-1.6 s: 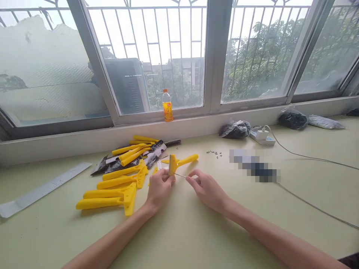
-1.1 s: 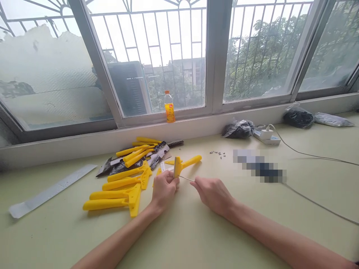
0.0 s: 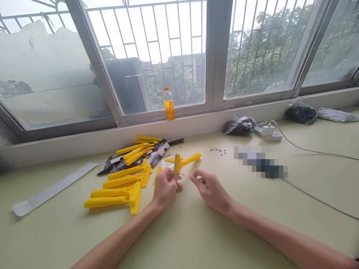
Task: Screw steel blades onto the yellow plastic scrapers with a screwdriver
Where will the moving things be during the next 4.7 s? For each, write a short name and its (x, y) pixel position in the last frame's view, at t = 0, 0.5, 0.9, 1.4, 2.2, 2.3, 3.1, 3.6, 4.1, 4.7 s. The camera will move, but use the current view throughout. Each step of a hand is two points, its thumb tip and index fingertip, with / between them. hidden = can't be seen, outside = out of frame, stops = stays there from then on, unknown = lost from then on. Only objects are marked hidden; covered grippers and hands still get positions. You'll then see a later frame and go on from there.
thin screwdriver: (192, 178) (190, 181) (189, 179) (189, 180) (192, 178) (193, 178) (191, 178) (191, 177) (194, 175) (199, 170)
yellow plastic scraper: (185, 162) (185, 163) (185, 163) (185, 163) (185, 160) (185, 159) (183, 146) (186, 153) (184, 155) (161, 154)
left hand: (181, 174)/(177, 178) (181, 175)/(177, 177) (181, 176)/(177, 178) (181, 174)/(177, 177) (182, 173)/(176, 177) (182, 172)/(176, 176) (179, 168)/(171, 175) (178, 168)/(172, 174) (177, 168)/(174, 172) (146, 150)/(142, 151)
right hand: (192, 175)/(196, 185) (196, 182)/(194, 190) (192, 179)/(196, 193) (193, 184)/(193, 190) (192, 174)/(195, 181) (191, 174)/(195, 180) (191, 174)/(196, 183) (190, 174)/(193, 186) (194, 177)/(199, 187) (200, 170)/(201, 181)

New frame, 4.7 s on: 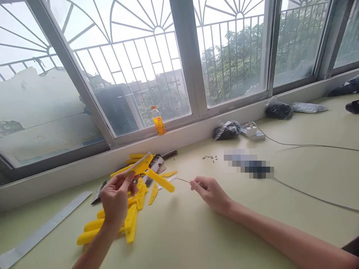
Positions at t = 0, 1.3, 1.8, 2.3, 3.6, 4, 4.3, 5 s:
thin screwdriver: (191, 183) (190, 186) (189, 188) (198, 174) (195, 181) stops
yellow plastic scraper: (100, 223) (100, 223) (127, 207) (191, 224) (207, 201) stops
steel scraper blade: (167, 182) (167, 182) (167, 182) (167, 182) (167, 182) (167, 182) (164, 181) (172, 167)
left hand: (136, 172)/(133, 173) (121, 215)/(128, 206) (128, 205)/(129, 204) (189, 190)/(187, 193) (166, 177)/(157, 177) (169, 176)/(164, 175) (166, 177)/(160, 179) (178, 169)/(174, 171)
right hand: (191, 183)/(194, 194) (193, 190)/(193, 196) (191, 192)/(192, 198) (192, 176)/(200, 184) (192, 193)/(201, 197) (191, 194)/(198, 198) (191, 195)/(200, 199) (192, 194)/(196, 199)

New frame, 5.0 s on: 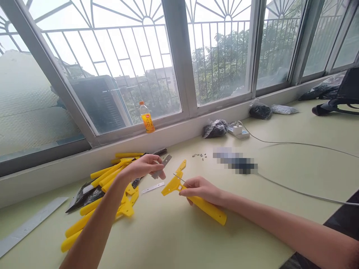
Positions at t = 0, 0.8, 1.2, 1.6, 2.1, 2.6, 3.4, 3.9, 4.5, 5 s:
thin screwdriver: (184, 181) (192, 174) (193, 176) (193, 180) hidden hidden (193, 195) (189, 202) (187, 180) (184, 165)
yellow plastic scraper: (196, 201) (201, 188) (200, 188) (199, 176) (207, 177) (203, 178) (204, 182) (207, 208) (204, 226) (204, 227)
steel scraper blade: (161, 167) (176, 167) (177, 168) (186, 175) (206, 191) (203, 192) (183, 195) (175, 196) (169, 226) (169, 225)
left hand: (168, 168)/(164, 171) (178, 169)/(174, 171) (178, 170)/(173, 172) (181, 175)/(180, 183) (194, 192)/(192, 207) (186, 183)/(183, 198) (180, 184)/(186, 197) (185, 197)/(186, 202) (178, 221)/(180, 222) (177, 224)/(183, 226)
right hand: (182, 194)/(186, 198) (189, 188)/(188, 186) (190, 188)/(186, 186) (195, 186)/(191, 181) (207, 177)/(197, 172) (205, 179)/(195, 174) (207, 186)/(196, 177) (188, 208)/(193, 208) (185, 181)/(195, 188) (187, 172)/(185, 169)

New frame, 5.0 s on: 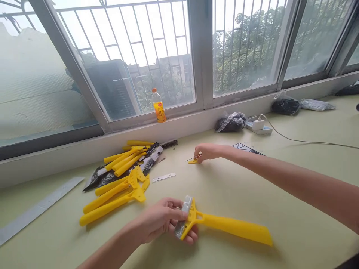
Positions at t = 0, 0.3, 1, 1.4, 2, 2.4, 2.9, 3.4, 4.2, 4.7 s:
thin screwdriver: (196, 157) (197, 163) (179, 209) (187, 208) (198, 195) (197, 198) (204, 205) (219, 235) outside (229, 252)
yellow plastic scraper: (222, 223) (222, 224) (224, 227) (225, 227) (230, 235) (224, 219) (212, 210) (233, 215) (234, 228) (226, 227)
steel scraper blade: (183, 217) (183, 217) (177, 224) (178, 223) (182, 220) (184, 212) (193, 205) (204, 222) (226, 257) (218, 237)
small yellow clamp plate: (194, 161) (205, 166) (183, 220) (185, 218) (188, 219) (188, 213) (198, 213) (210, 220) (214, 241) (207, 229)
left hand: (191, 216)/(196, 218) (190, 216)/(196, 218) (186, 197)/(196, 220) (183, 189)/(198, 218) (194, 212)/(200, 222) (195, 208)/(199, 210) (203, 214)/(198, 220) (200, 236)/(209, 231) (208, 250)/(212, 254) (212, 245)/(211, 238)
right hand: (199, 165)/(196, 161) (202, 171)/(209, 165) (186, 219)/(184, 216) (190, 221)/(181, 216) (198, 197)/(215, 212) (192, 207)/(205, 217) (203, 224)/(206, 218) (217, 229)/(223, 229) (230, 231)/(226, 239) (222, 230)/(216, 234)

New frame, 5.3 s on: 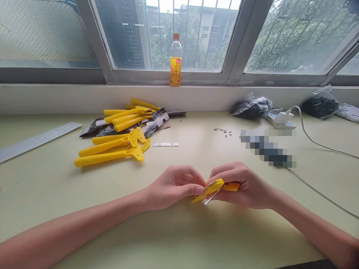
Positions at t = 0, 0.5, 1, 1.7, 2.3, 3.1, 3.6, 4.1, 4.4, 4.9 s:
thin screwdriver: (213, 196) (208, 170) (205, 169) (205, 170) (208, 174) (232, 134) (231, 135) (241, 141) (261, 199) (255, 207)
yellow plastic scraper: (224, 187) (217, 183) (220, 183) (216, 185) (216, 180) (215, 176) stops
steel scraper blade: (201, 192) (191, 179) (192, 179) (191, 180) (191, 178) (204, 206) (206, 207) (207, 207) (209, 209) (212, 211)
small yellow clamp plate: (209, 191) (198, 180) (198, 181) (197, 182) (197, 179) (206, 198) (209, 198) (209, 198) (210, 200) (212, 203)
left hand: (206, 191)/(206, 189) (206, 186)/(200, 177) (208, 188)/(198, 179) (205, 180)/(201, 178) (200, 184)/(190, 187) (198, 195)/(196, 201) (198, 196)/(195, 201) (198, 194)/(194, 201) (199, 197)/(197, 201) (205, 202)/(208, 197)
right hand: (212, 199)/(207, 194) (205, 187)/(205, 189) (201, 178)/(205, 188) (200, 173)/(206, 189) (209, 173)/(213, 183) (229, 132)/(226, 132) (227, 132)/(223, 132) (238, 144)/(232, 141) (258, 204)/(245, 196) (252, 211)/(238, 206)

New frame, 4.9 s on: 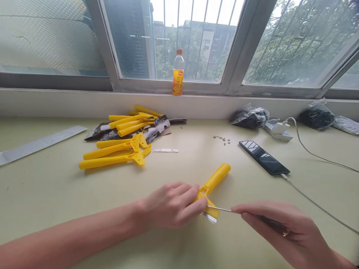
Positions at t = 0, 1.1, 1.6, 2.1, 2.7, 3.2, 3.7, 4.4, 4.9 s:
thin screwdriver: (250, 214) (256, 156) (244, 146) (249, 146) (214, 168) (213, 170) (199, 171) (214, 176) (209, 179)
yellow plastic scraper: (211, 185) (209, 175) (200, 169) (199, 167) (197, 171) (198, 171) stops
steel scraper blade: (209, 217) hidden (184, 171) (177, 167) (175, 170) stops
small yellow clamp plate: (209, 208) (200, 188) (188, 171) (182, 169) (180, 171) stops
small metal screw: hidden hidden hidden (229, 140) (184, 160) (183, 162) stops
left hand: (202, 207)/(205, 203) (191, 193)/(202, 193) (189, 178)/(185, 177) (190, 170)/(183, 168) stops
right hand: (247, 218)/(233, 212) (254, 158)/(248, 155) (243, 148)/(237, 147) (243, 147)/(237, 145) (211, 168)/(203, 165) (211, 171)/(202, 167) (214, 185)/(195, 171) (218, 183)/(207, 174) (212, 182)/(200, 177)

